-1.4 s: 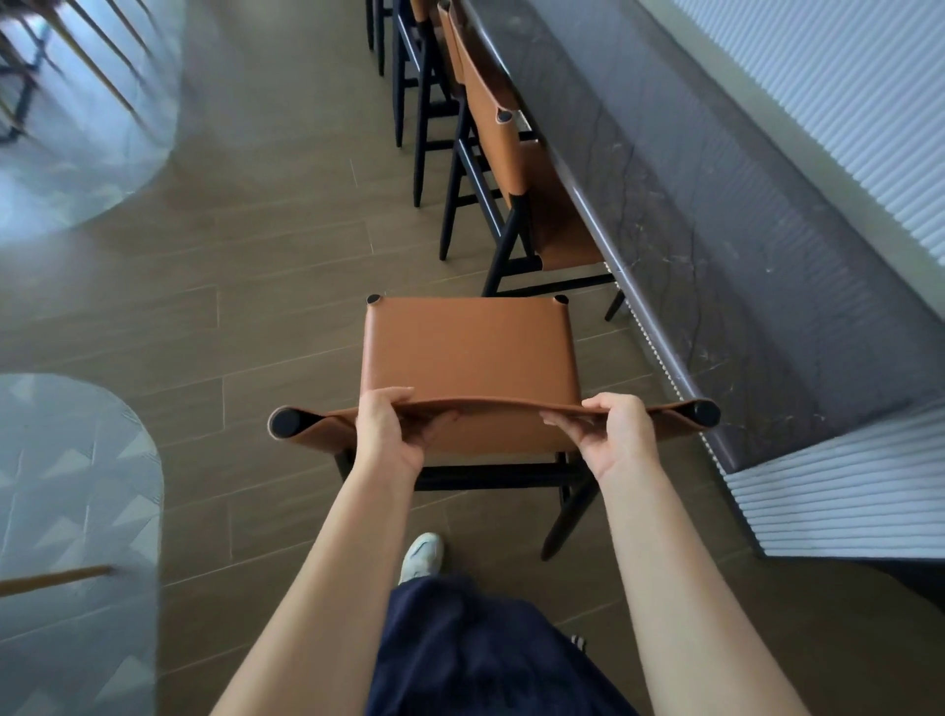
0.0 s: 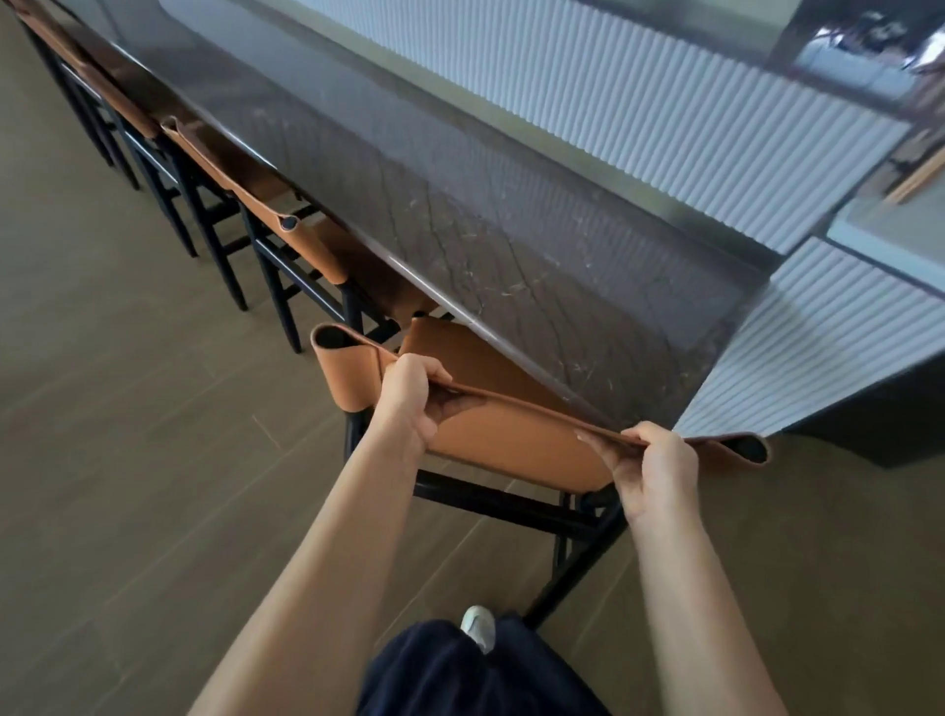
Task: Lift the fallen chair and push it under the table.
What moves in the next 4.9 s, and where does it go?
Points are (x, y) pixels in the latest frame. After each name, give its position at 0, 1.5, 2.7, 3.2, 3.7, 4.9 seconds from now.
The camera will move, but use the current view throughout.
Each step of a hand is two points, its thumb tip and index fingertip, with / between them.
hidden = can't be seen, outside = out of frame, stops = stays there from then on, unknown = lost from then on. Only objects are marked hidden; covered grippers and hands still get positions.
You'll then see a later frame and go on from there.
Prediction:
tan leather chair with black frame: (517, 435) (472, 410) (464, 373) (462, 381) (462, 392) (448, 387)
left hand: (446, 384)/(446, 361) (390, 350)/(399, 341) (389, 309)/(399, 297) (390, 312)/(404, 304) (393, 317)/(400, 317) (357, 308)/(361, 291)
right hand: (615, 431)/(619, 423) (505, 425)/(513, 418) (485, 376)/(505, 378) (484, 376)/(501, 379) (487, 387)/(497, 394) (459, 384)/(479, 382)

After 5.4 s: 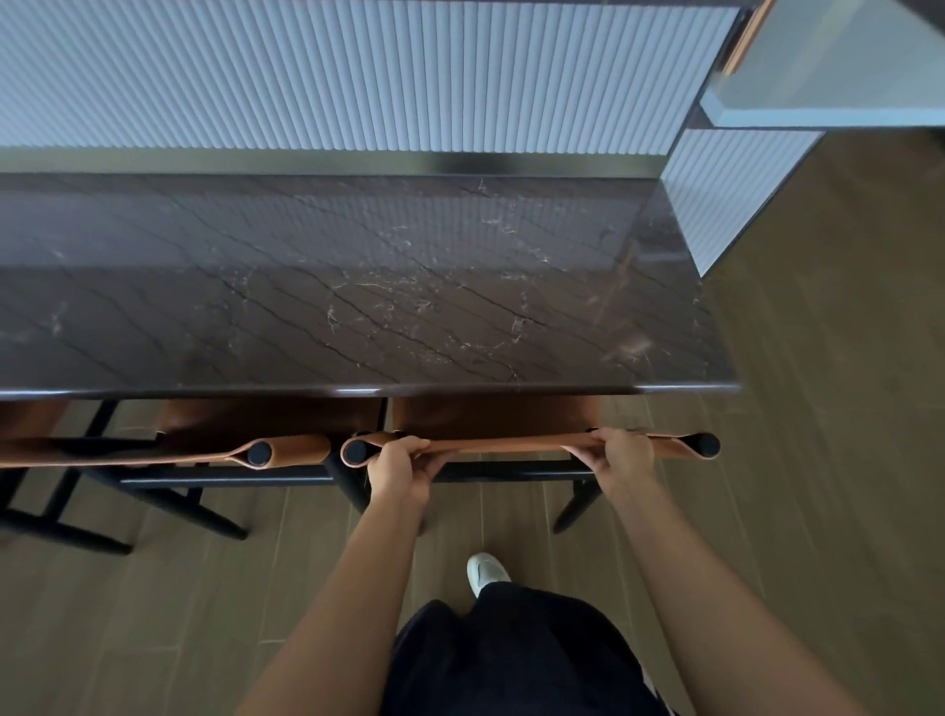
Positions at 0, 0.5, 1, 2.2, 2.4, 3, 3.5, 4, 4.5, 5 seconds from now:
tan leather chair with black frame: (509, 440) (497, 443) (500, 438) (533, 446) stops
tan leather chair with black frame: (229, 450) (229, 450) (229, 450) (229, 450) (229, 450) (237, 449) (208, 463) (195, 454) (197, 448) (173, 450)
left hand: (429, 449)/(414, 433) (416, 457)/(401, 439) (392, 460)/(397, 453) (64, 508)/(111, 504) (57, 472)/(87, 477) (48, 453)/(58, 445) (8, 482)/outside outside outside/(6, 452) (153, 442)/(206, 491)
right hand: (587, 436)/(596, 426) (578, 444)/(585, 436) (573, 446)/(575, 441) (234, 492)/(236, 492) (220, 465)/(232, 469) (205, 443)/(212, 445) (183, 466)/(216, 442) (154, 452)/(163, 435) (155, 448)/(172, 452) (379, 475)/(400, 489)

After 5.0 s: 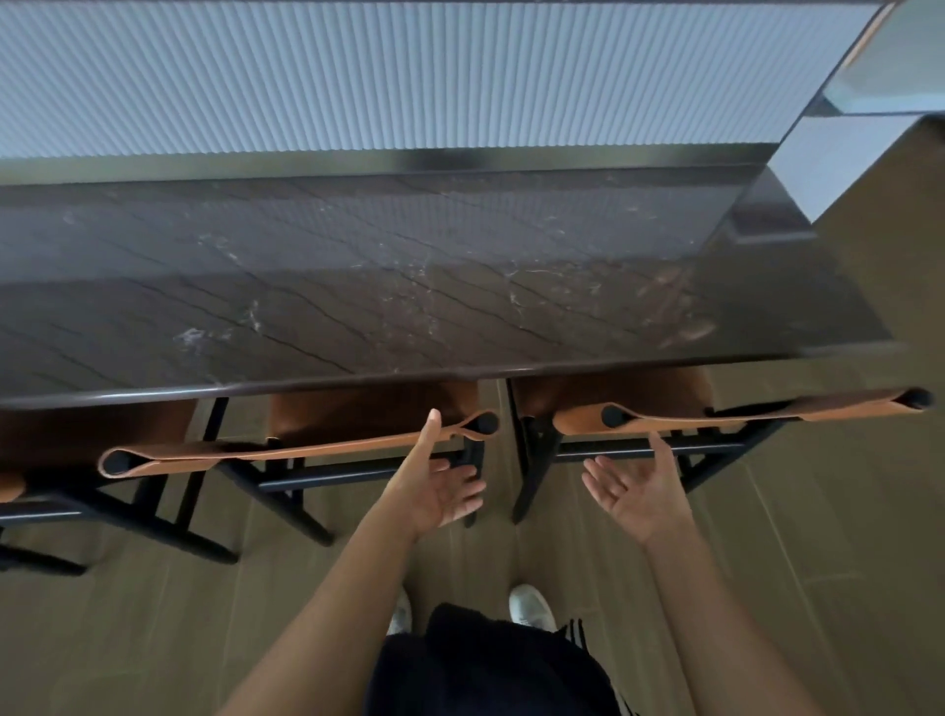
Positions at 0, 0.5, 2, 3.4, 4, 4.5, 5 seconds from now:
tan leather chair with black frame: (679, 419) (662, 426) (642, 416) stops
tan leather chair with black frame: (332, 440) (332, 440) (332, 440) (365, 445) (359, 448) (347, 434) (350, 433)
left hand: (444, 415)/(459, 465) (635, 395)/(616, 403) (567, 466)/(542, 466) (239, 462)/(240, 446) (235, 462)/(226, 450) (217, 444)/(216, 431) (217, 427)/(220, 433)
right hand: (640, 435)/(627, 454) (742, 406)/(740, 406) (666, 431)/(636, 443) (413, 436)/(431, 420) (407, 435)/(425, 421) (387, 425)/(400, 412) (387, 421)/(388, 420)

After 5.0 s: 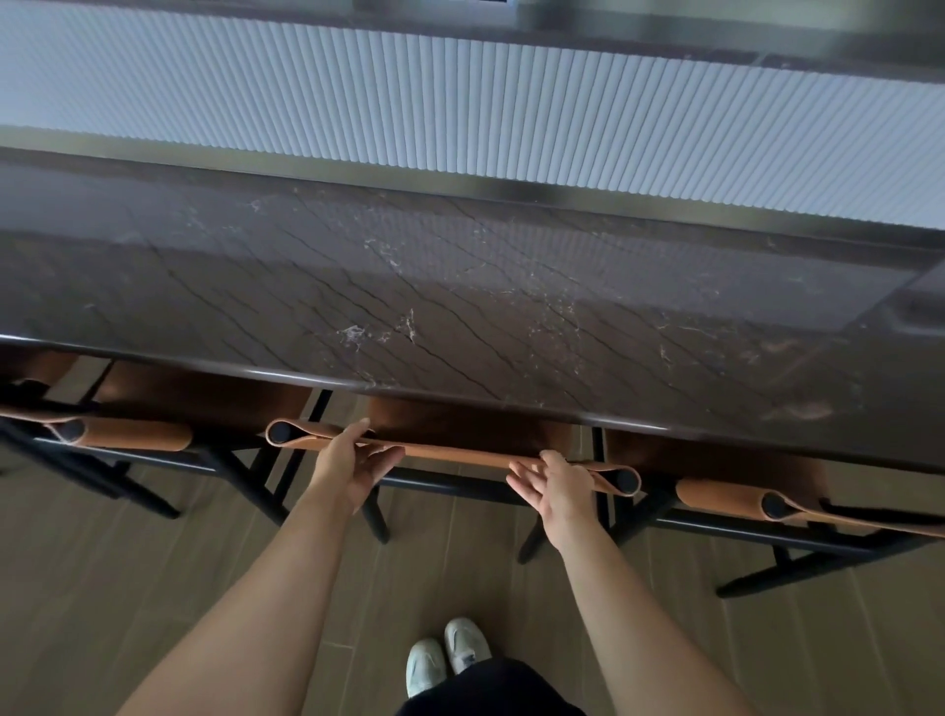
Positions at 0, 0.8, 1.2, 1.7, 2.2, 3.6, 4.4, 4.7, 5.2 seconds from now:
tan leather chair with black frame: (148, 431) (148, 431) (148, 431) (148, 431) (148, 431) (148, 422) (177, 431) (172, 412) (185, 410)
left hand: (377, 427)/(378, 433) (298, 518)/(295, 495) outside/(52, 702) outside outside outside outside outside outside
right hand: (536, 457)/(533, 455) (497, 489)/(499, 481) (343, 633)/(352, 601) (40, 660)/(43, 645) outside (63, 426)/(80, 419) (111, 428)/(121, 422) (93, 406)/(111, 408) (115, 397)/(133, 399)

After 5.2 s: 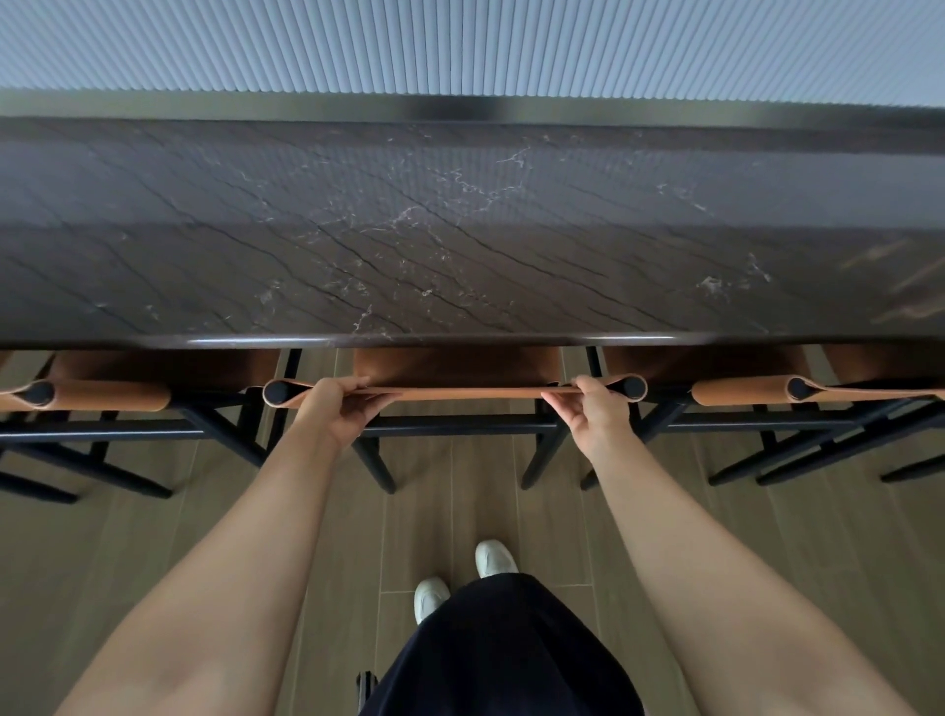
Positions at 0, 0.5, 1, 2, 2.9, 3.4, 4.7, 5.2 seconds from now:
tan leather chair with black frame: (121, 393) (121, 393) (121, 393) (121, 393) (121, 393) (121, 393) (45, 408) (90, 405)
left hand: (371, 384)/(374, 375) (377, 371)/(378, 376) (367, 417)/(362, 404) outside outside outside outside outside
right hand: (567, 381)/(573, 380) (575, 375)/(570, 383) (548, 420)/(539, 408) (344, 543)/(322, 536) outside outside (39, 404)/(35, 393) (106, 404)/(110, 395)

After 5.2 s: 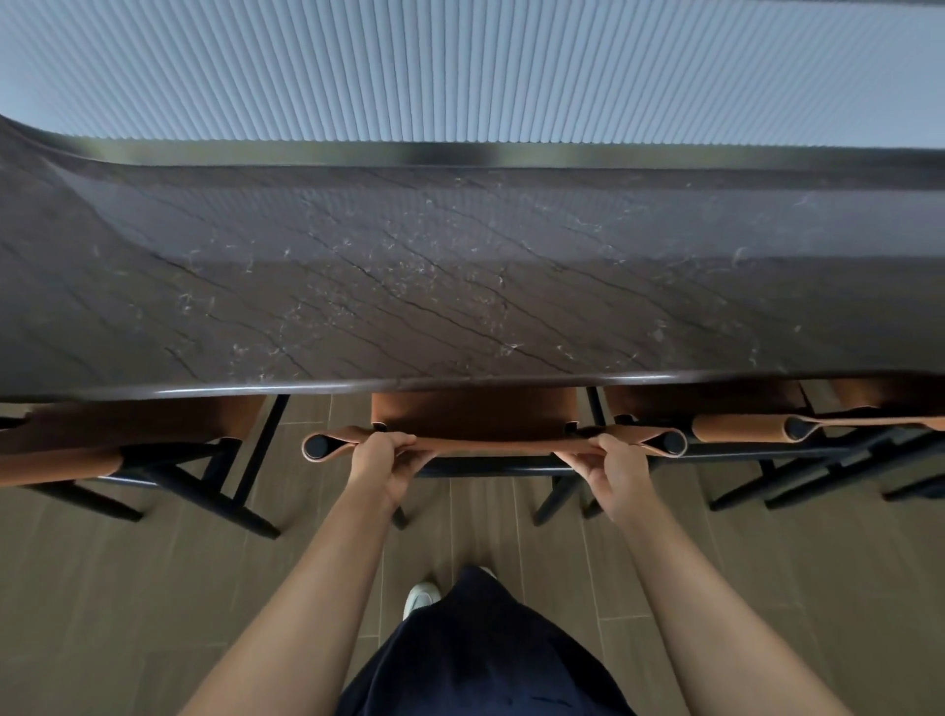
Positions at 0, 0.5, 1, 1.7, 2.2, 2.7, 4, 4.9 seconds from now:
tan leather chair with black frame: (484, 441) (483, 446) (465, 442) (475, 433) (478, 422) (479, 411) stops
left hand: (413, 445)/(409, 431) (409, 456)/(393, 440) (391, 443)/(381, 429) (401, 433)/(395, 423) (380, 414)/(385, 427) (305, 511)/(319, 487) outside outside
right hand: (588, 442)/(591, 433) (584, 437)/(588, 429) (563, 431)/(575, 422) (571, 427)/(576, 421) (585, 409)/(578, 431) (549, 480)/(524, 481) outside outside

